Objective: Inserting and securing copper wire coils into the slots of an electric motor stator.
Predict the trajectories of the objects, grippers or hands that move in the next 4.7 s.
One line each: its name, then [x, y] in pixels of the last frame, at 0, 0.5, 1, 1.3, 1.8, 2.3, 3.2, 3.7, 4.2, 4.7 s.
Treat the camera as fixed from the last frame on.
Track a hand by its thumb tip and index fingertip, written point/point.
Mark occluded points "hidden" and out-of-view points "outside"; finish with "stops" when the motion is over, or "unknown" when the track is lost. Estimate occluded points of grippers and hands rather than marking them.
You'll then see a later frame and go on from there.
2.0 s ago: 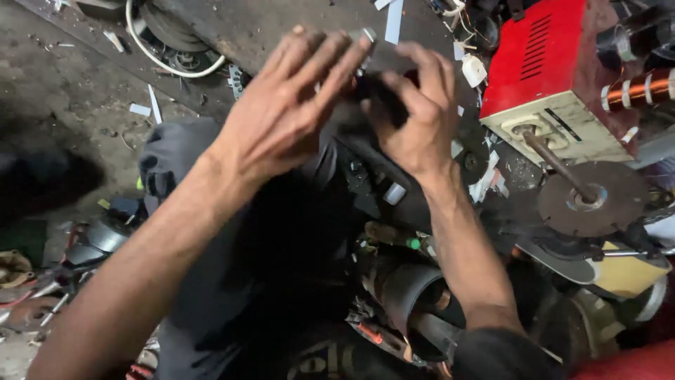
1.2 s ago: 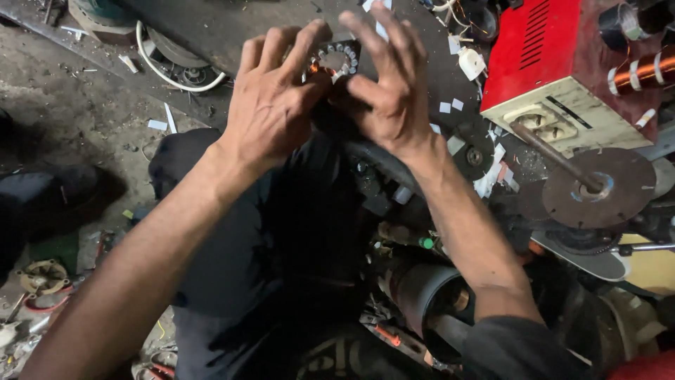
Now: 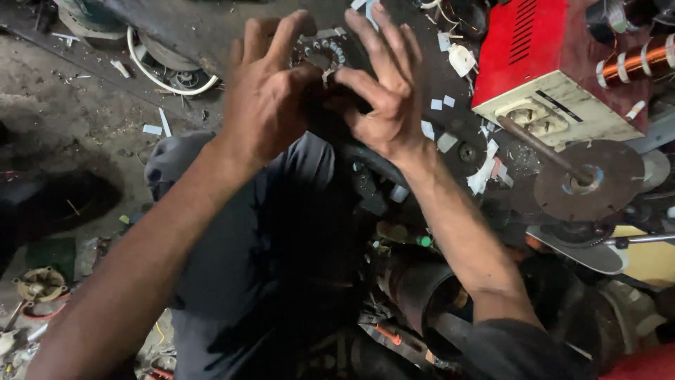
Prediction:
grey steel motor stator with copper windings: [321, 60] [320, 63] [330, 60] [330, 63] [350, 72] [359, 83] [354, 85] stops
left hand: [318, 87]/[318, 81] [319, 84]/[324, 77] [325, 86]/[324, 80] [320, 92]/[326, 82] [322, 111]/[352, 77] [356, 89]/[365, 27] [320, 108]/[351, 72] [329, 110]/[339, 91] [338, 101]/[336, 92] [339, 107]/[343, 92]
right hand: [326, 92]/[331, 84] [341, 91]/[348, 109] [325, 92]/[328, 87] [328, 90]/[329, 91] [406, 111]/[410, 98] [379, 111]/[389, 93] [358, 118]/[366, 107] [346, 119]/[358, 116] [338, 113]/[360, 111] [359, 122]/[363, 122]

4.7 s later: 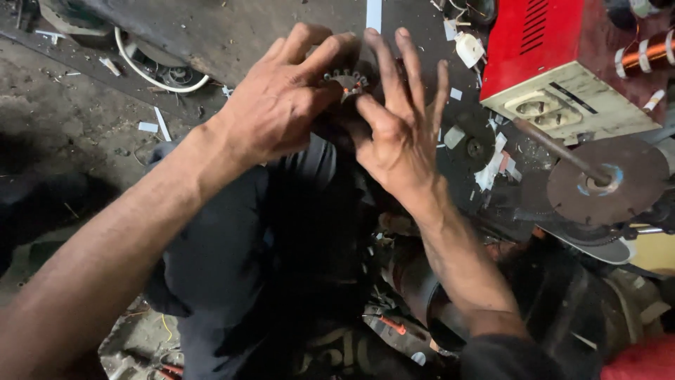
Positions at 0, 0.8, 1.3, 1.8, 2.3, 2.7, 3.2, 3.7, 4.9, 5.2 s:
grey steel motor stator with copper windings: [346, 83] [350, 101] [345, 94] [345, 90] [341, 88] [337, 82] [328, 70] [313, 59] [326, 47] [323, 36]
left hand: [329, 105]/[333, 89] [324, 124]/[348, 101] [325, 117]/[348, 44] [333, 120]/[339, 52] [314, 109]/[325, 47] [319, 109]/[328, 52] [325, 91]/outside [321, 106]/outside [336, 90]/[292, 10] [309, 65]/outside
right hand: [354, 118]/[357, 117] [332, 130]/[394, 34] [338, 128]/[359, 36] [345, 123]/[352, 42] [343, 124]/[347, 55] [366, 93]/[385, 55] [375, 47]/[397, 5] [320, 106]/[357, 47] [388, 91]/[453, 17] [390, 94]/[398, 13]

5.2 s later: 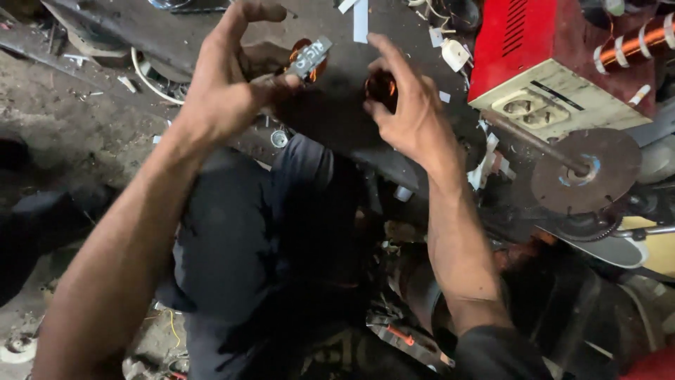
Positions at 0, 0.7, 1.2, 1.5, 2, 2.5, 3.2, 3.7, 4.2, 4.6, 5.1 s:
grey steel motor stator with copper windings: [308, 60] [293, 66] stops
small copper wire coil: [381, 88] [370, 98] [376, 100] [380, 101] [374, 102] [368, 120] [363, 113] [364, 114] [369, 113] [367, 111] [351, 106]
left hand: [292, 85]/[281, 16] [274, 54]/[263, 2] [380, 88]/[380, 78] [363, 89]/[372, 55] [353, 98]/[360, 73] [351, 148]/[385, 104] [354, 136]/[345, 117] [351, 137]/[351, 116] [339, 139]/[348, 111] [346, 141]/[344, 108] [344, 123]/[336, 101]
right hand: [375, 110]/[373, 37] [401, 129]/[413, 70] [423, 132]/[436, 112] [421, 137]/[429, 127] [372, 120]/[375, 104] [372, 147]/[364, 131] [356, 125]/[369, 91] [362, 135]/[371, 93] [352, 133]/[378, 84] [356, 125]/[382, 94] [348, 113]/[368, 92]

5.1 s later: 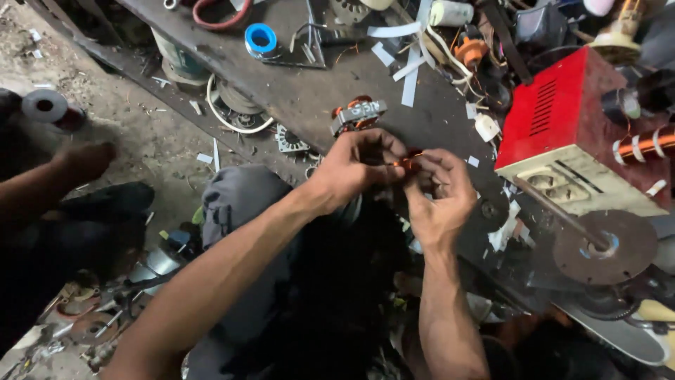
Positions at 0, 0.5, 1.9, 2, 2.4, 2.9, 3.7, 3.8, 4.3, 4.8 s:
small copper wire coil: [412, 163] [418, 170] stops
left hand: [404, 175]/[400, 157] [414, 183]/[410, 174] [402, 171]/[395, 185] [402, 173]/[396, 186] [402, 171]/[398, 183] [398, 172]/[393, 183] [400, 166]/[395, 179] [400, 169]/[398, 181] stops
right hand: [407, 168]/[428, 154] [420, 179]/[422, 168] [423, 180]/[420, 167] [418, 182]/[421, 163] [408, 178]/[416, 166] [421, 179]/[428, 164] [412, 175]/[413, 175] [415, 173]/[414, 176] [403, 180]/[403, 183] [413, 173]/[412, 176]

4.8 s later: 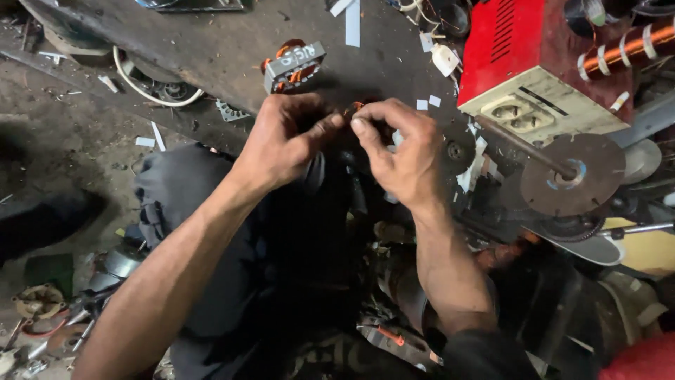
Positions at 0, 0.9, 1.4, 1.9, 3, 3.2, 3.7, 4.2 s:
small copper wire coil: [337, 118] [316, 125] [325, 121] [334, 120] [333, 126] [332, 124] [332, 123] [339, 118]
left hand: [340, 121]/[338, 137] [343, 130]/[330, 109] [344, 137]/[330, 113] [347, 136]/[334, 110] [340, 124]/[331, 107] [342, 124]/[331, 105] [336, 127]/[327, 100] [278, 111]/[280, 79]
right hand: [355, 118]/[355, 122] [388, 161]/[389, 170] [339, 141]/[339, 98] [354, 142]/[344, 116] [353, 127]/[340, 110] [351, 130]/[341, 110] [343, 133]/[341, 109] [360, 117]/[349, 101]

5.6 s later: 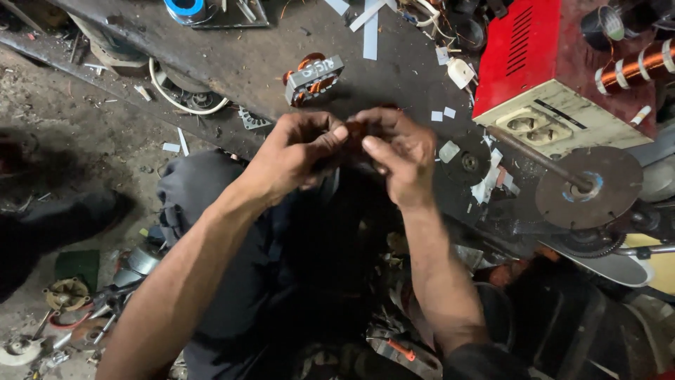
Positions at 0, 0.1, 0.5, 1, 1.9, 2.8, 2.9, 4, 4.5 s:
small copper wire coil: [353, 135] [355, 138] [357, 140] [354, 138] [342, 138] [350, 122] [349, 122] [334, 133] [328, 139]
left hand: [347, 129]/[341, 150] [348, 128]/[343, 151] [349, 131]/[340, 155] [349, 133]/[339, 158] [346, 134]/[340, 161] [304, 153]/[305, 127] [305, 153]/[298, 133] [328, 147]/[334, 142] [330, 132]/[325, 153]
right hand: [367, 137]/[363, 117] [367, 141]/[370, 112] [362, 143]/[371, 115] [355, 127]/[360, 112] [366, 134]/[347, 121] [368, 122]/[357, 107] [367, 120]/[357, 105] [349, 128]/[335, 116] [349, 137]/[331, 124]

